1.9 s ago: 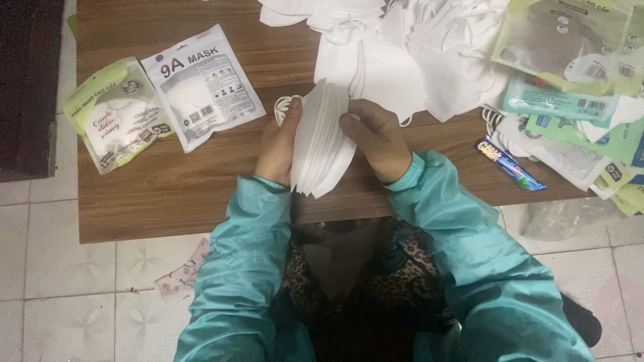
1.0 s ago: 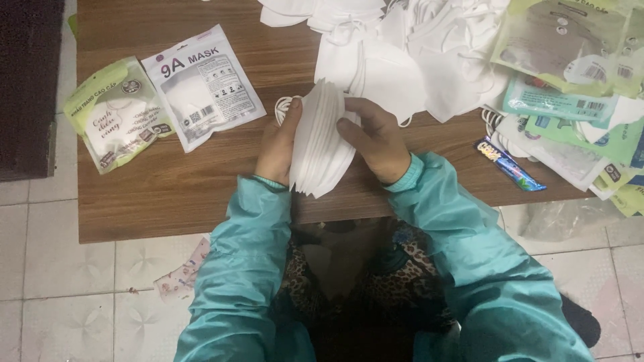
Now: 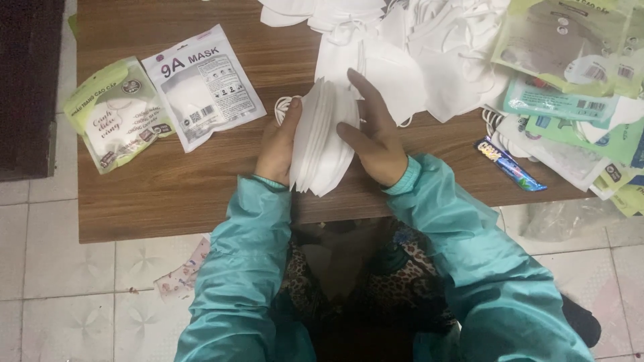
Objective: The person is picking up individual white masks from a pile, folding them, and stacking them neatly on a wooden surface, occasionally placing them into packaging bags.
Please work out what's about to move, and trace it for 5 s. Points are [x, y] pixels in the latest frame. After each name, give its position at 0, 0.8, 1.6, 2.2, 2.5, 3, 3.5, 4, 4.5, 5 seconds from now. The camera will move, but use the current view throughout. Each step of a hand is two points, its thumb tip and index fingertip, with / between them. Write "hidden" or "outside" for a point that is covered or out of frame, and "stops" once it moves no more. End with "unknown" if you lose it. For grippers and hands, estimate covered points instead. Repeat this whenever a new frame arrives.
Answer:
thick stack of white masks: [323, 138] [324, 137] [325, 137] [326, 136] [327, 136] [363, 84] [344, 97] [319, 127] [334, 131] [329, 122]
left hand: [296, 96]/[313, 112] [299, 95]/[314, 111] [299, 96]/[314, 111] [299, 97]/[313, 112] [300, 99]/[311, 111] [317, 110]/[293, 92] [343, 138]/[340, 106] [309, 143]/[310, 126] [313, 145]/[316, 131] [309, 144]/[314, 132]
right hand: [340, 124]/[350, 77] [338, 120]/[337, 89] [341, 121]/[345, 79] [343, 120]/[345, 81] [343, 117]/[336, 92] [404, 100]/[388, 50] [370, 109]/[402, 60] [337, 138]/[340, 117] [344, 132]/[344, 112] [351, 131]/[352, 119]

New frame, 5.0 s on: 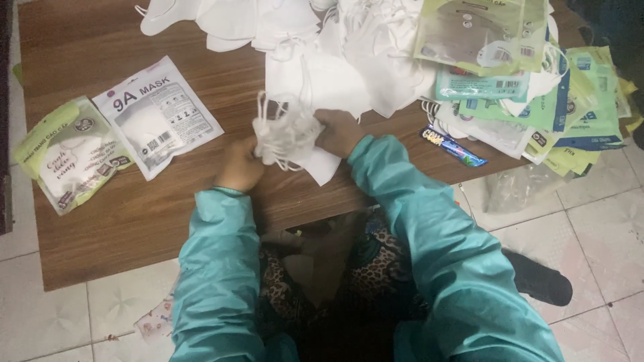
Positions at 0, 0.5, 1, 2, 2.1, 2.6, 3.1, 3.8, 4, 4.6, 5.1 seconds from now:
thick stack of white masks: [287, 134] [205, 95] [141, 90] [368, 55] [373, 55] [366, 60] [348, 68] [277, 137] [286, 133] [275, 138] [264, 134]
light green mask packaging bag: [471, 30] [471, 30] [357, 82] [318, 152] [317, 152] [259, 153] [252, 152] [250, 150] [232, 144] [244, 138] [248, 122]
left hand: [271, 156]/[275, 145] [236, 125]/[238, 120] [192, 116]/[192, 117] [271, 129]/[241, 118] [273, 128]/[244, 121] [203, 123]/[175, 111] [300, 143]/[278, 117] [269, 137]/[265, 128] [252, 131]/[249, 119] [259, 124]/[256, 111] [286, 134]/[283, 116]
right hand: [309, 138]/[309, 128] [435, 45]/[431, 43] [298, 104]/[283, 111] [370, 63]/[381, 49] [373, 63]/[383, 48] [364, 65]/[371, 52] [348, 73]/[354, 56] [278, 142]/[280, 127] [290, 133]/[299, 117] [279, 144]/[284, 123] [283, 123]/[292, 124]

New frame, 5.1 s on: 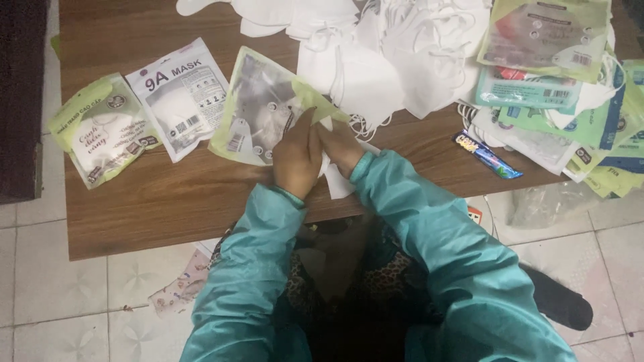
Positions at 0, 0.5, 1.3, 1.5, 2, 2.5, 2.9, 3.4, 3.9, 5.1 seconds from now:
thick stack of white masks: [290, 126] [293, 130] [80, 114] [85, 128] [92, 143] stops
light green mask packaging bag: [277, 113] [298, 126] [80, 106] [83, 124] [92, 136] stops
white folded mask: [339, 181] [339, 181] [339, 181] [339, 181] [339, 181] [335, 174] [343, 188] [337, 171] [334, 170] [320, 199]
left hand: [313, 128]/[311, 109] [353, 164]/[354, 136] [99, 154]/[73, 121] [92, 154]/[100, 125] [200, 162]/[182, 119] [305, 114]/[303, 102] [298, 114]/[296, 105] [326, 149]/[327, 118] [327, 158]/[334, 132] [290, 109]/[293, 100]
right hand: [310, 116]/[318, 117] [318, 123]/[318, 117] [310, 140]/[307, 137] [298, 164]/[296, 157] [332, 136]/[333, 123] [336, 178]/[332, 155] [339, 209]/[326, 189] [338, 160]/[324, 138] [336, 149]/[325, 119] [324, 213]/[316, 210]

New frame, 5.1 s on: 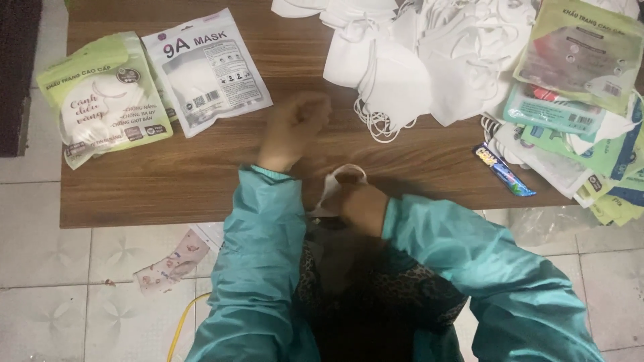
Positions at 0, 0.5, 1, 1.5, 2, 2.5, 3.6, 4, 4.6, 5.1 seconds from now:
white folded mask: [334, 193] [343, 137] [330, 130] [330, 119] [332, 117] [336, 118] [335, 115] [337, 111] [331, 129] hidden
white folded mask: [401, 82] [401, 82] [401, 82] [391, 89] [394, 97] [391, 100] [392, 102] [379, 132] [355, 135] [348, 124]
left hand: [324, 98]/[325, 89] [323, 101]/[327, 99] [305, 111]/[315, 91] [301, 101]/[308, 99] [306, 101]/[311, 100] [308, 103]/[315, 104] [307, 101]/[314, 102] [311, 98]/[315, 95] [321, 98]/[327, 99] [315, 101]/[319, 93]
right hand: [332, 207]/[324, 203] [358, 117]/[356, 106] [392, 96]/[408, 67] [392, 80]/[396, 70] [401, 92]/[403, 77] [402, 95]/[402, 87] [387, 93]/[393, 89] [360, 118]/[359, 101] [338, 124]/[338, 97] [361, 97]/[362, 82]

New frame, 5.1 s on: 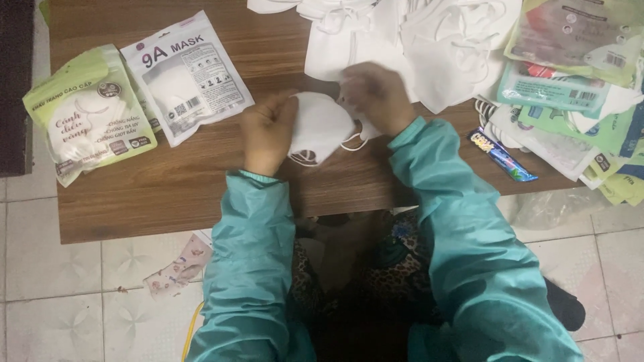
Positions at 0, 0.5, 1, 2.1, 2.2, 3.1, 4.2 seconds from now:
white folded mask: [320, 126] [305, 118] [305, 117] hidden hidden hidden hidden
white folded mask: [370, 119] [369, 99] [365, 114] [330, 135] [325, 130] [313, 118] [311, 119]
white folded mask: hidden hidden [379, 59] [379, 59] [379, 59] [367, 70] [354, 80]
left hand: [293, 101]/[297, 92] [290, 101]/[291, 92] [286, 97]/[289, 92] [315, 105]/[314, 96] [304, 100]/[306, 94] [298, 100]/[300, 91] [295, 100]/[297, 92]
right hand: [342, 92]/[341, 77] [386, 88]/[382, 75] [371, 100]/[374, 87] [321, 112]/[321, 106] [325, 110]/[324, 103] [372, 89]/[383, 44] [355, 71]/[366, 53]

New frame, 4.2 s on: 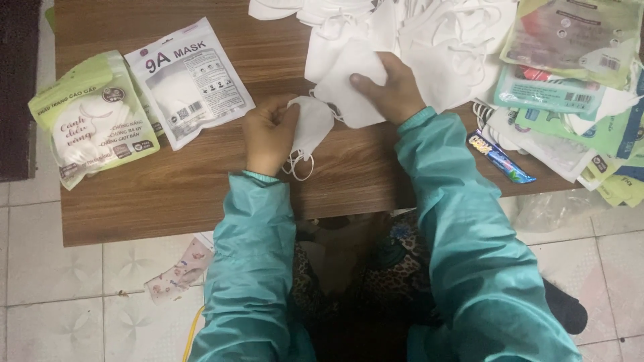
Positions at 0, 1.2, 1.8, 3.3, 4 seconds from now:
white folded mask: [352, 85] [321, 120] [322, 115] [302, 107] hidden
white folded mask: hidden [376, 60] [376, 60] [360, 83] [322, 120]
left hand: [295, 105]/[297, 98] [297, 102]/[299, 91] [304, 105]/[290, 69] [290, 102]/[294, 93] [297, 96]/[304, 100]
right hand: [354, 77]/[364, 60] [332, 107]/[332, 102] [332, 98]/[335, 97] [374, 65]/[374, 60] [335, 100]/[333, 82]

